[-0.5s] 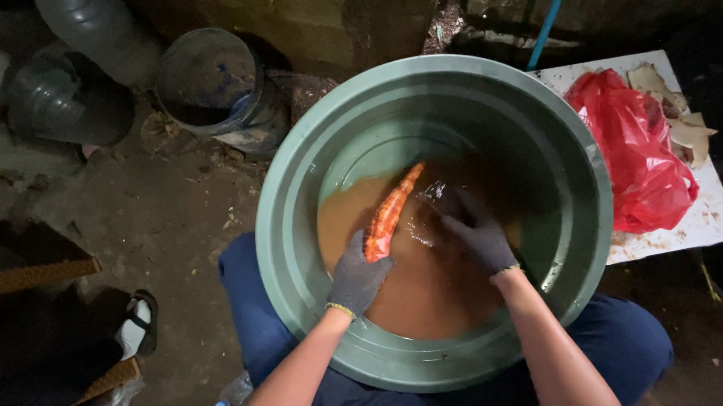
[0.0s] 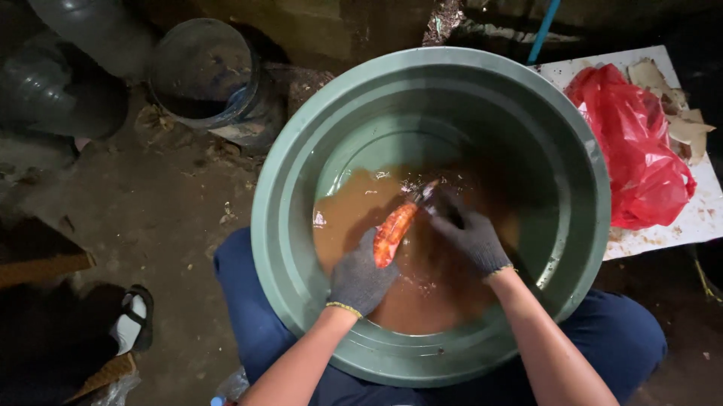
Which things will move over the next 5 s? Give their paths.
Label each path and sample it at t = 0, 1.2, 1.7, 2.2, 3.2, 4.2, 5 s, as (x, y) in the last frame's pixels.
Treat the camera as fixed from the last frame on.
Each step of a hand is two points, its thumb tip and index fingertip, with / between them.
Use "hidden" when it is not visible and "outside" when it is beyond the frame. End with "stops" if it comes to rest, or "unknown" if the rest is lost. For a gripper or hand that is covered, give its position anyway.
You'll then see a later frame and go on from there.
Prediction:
long orange carrot: (399, 224) (401, 235) (404, 230) (402, 227) (405, 203) (409, 210) (410, 212)
dark-handled metal peeler: (436, 202) (432, 213) (428, 203) (439, 221) (451, 202) (447, 211) (446, 207)
left hand: (392, 263)/(378, 233) (391, 265)/(384, 234) (389, 264)/(385, 231) (389, 263)/(381, 226) (395, 249)/(374, 213) (400, 256)/(379, 217) (399, 257)/(380, 219)
right hand: (422, 214)/(438, 202) (435, 218)/(445, 197) (433, 218)/(454, 196) (420, 237)/(438, 209) (457, 218)/(477, 213) (433, 218)/(458, 201) (430, 223)/(448, 199)

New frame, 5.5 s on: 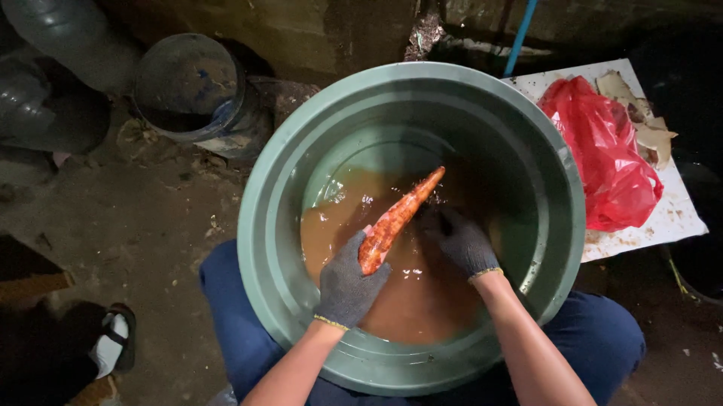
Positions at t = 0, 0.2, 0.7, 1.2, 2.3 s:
long orange carrot: (395, 219) (395, 219) (394, 220) (393, 231) (399, 234)
dark-handled metal peeler: (433, 218) (427, 222) (428, 223) (439, 207) (445, 209)
left hand: (387, 264)/(366, 228) (385, 265)/(365, 229) (385, 262)/(364, 226) (386, 269)/(368, 237) (376, 275)/(376, 237)
right hand: (421, 232)/(436, 210) (410, 228)/(421, 214) (419, 232)/(432, 215) (411, 212)/(428, 199) (439, 219)/(446, 208)

